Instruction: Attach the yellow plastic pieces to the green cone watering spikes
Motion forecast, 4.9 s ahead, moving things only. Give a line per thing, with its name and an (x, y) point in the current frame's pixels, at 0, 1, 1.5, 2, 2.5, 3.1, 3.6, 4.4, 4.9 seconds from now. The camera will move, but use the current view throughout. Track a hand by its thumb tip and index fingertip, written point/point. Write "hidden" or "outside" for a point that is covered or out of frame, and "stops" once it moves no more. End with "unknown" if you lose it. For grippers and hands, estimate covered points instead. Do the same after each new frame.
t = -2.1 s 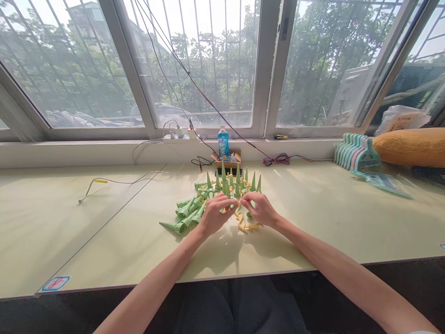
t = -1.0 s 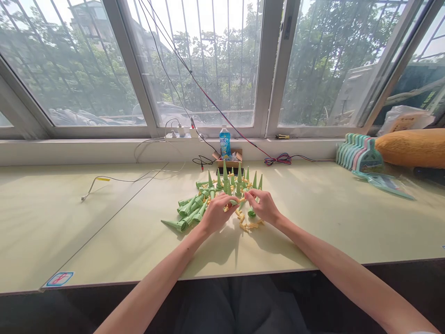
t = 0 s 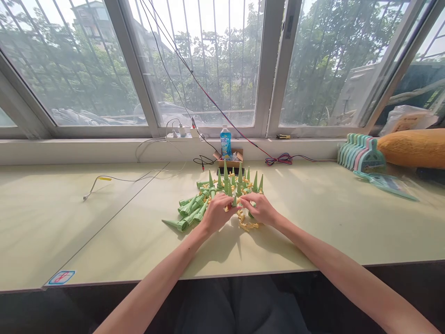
green cone watering spike: (234, 201) (236, 201) (238, 197) (239, 198) (239, 194) (240, 195) (238, 192) stops
green cone watering spike: (251, 214) (251, 214) (251, 214) (251, 214) (251, 214) (251, 214) (251, 214) (251, 207) (245, 204)
left hand: (241, 206)/(230, 213) (239, 205)/(235, 210) (226, 199)/(228, 201) (227, 201)/(227, 205) (230, 203)/(227, 204) (227, 207)/(226, 204) (229, 202)/(226, 203) (231, 196)/(229, 204) (240, 203)/(239, 209)
right hand: (241, 201)/(239, 206) (238, 204)/(236, 206) (241, 195)/(239, 196) (242, 193)/(239, 194) (241, 192)/(238, 190) (242, 193)/(239, 188) (248, 193)/(247, 198) (241, 211)/(243, 209) (240, 210)/(238, 203)

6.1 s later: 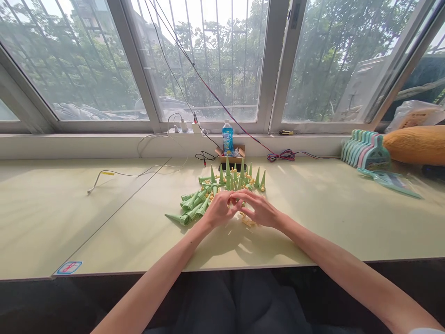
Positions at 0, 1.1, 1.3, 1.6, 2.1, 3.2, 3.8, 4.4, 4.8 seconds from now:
pile of small yellow plastic pieces: (249, 221) (249, 221) (250, 219) (249, 218) (244, 215) (239, 209) stops
left hand: (241, 201)/(238, 206) (237, 196)/(231, 203) stops
right hand: (240, 208)/(230, 198) (254, 216)/(251, 207) (258, 225)/(252, 211) (255, 227)/(249, 214) (246, 230)/(242, 211) (249, 193)/(246, 193) (262, 197)/(257, 198) (261, 198)/(256, 197) (261, 194)/(257, 196)

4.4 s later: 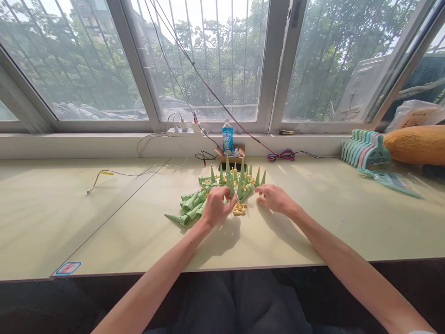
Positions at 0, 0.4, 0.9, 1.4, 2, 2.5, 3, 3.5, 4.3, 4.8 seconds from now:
small yellow plastic piece: (259, 200) (259, 200) (259, 200) (255, 199) (247, 200) (245, 202) (243, 203) hidden hidden hidden
right hand: (261, 198)/(256, 197) (261, 194)/(257, 196) (268, 197)/(269, 202) (256, 202)/(257, 203) (250, 203)/(247, 201) (247, 206)/(246, 205) (247, 202)/(247, 204) (247, 195)/(249, 199) stops

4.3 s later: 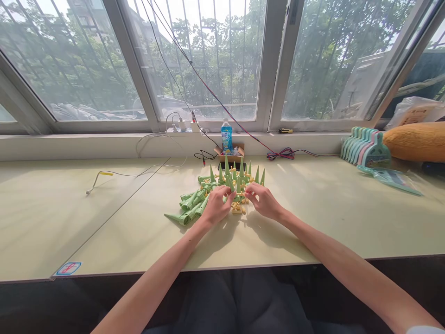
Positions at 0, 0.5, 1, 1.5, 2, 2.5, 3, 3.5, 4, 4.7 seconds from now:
left hand: (235, 192)/(232, 200) (235, 194)/(233, 201) (235, 194)/(232, 201) (236, 195)/(233, 202) (236, 195)/(233, 201) (238, 196)/(235, 200) (237, 195)/(235, 198) (238, 195)/(238, 192) (230, 190)/(232, 198) (236, 192)/(237, 189)
right hand: (247, 194)/(248, 199) (246, 193)/(249, 200) (245, 193)/(244, 195) (243, 196)/(239, 193) (244, 197)/(240, 197) (244, 195)/(247, 205) (243, 195)/(247, 203) (243, 194)/(250, 203) (248, 188)/(250, 196) (245, 192)/(245, 198)

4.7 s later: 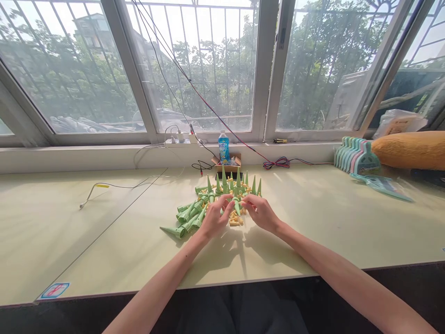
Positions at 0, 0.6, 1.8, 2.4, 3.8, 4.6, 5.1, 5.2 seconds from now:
left hand: (234, 202)/(235, 199) (236, 206)/(236, 195) (236, 208)/(236, 201) (235, 207)/(235, 195) (238, 207)/(238, 204) (230, 198)/(232, 217) (238, 206)/(234, 212) (239, 208)/(234, 211)

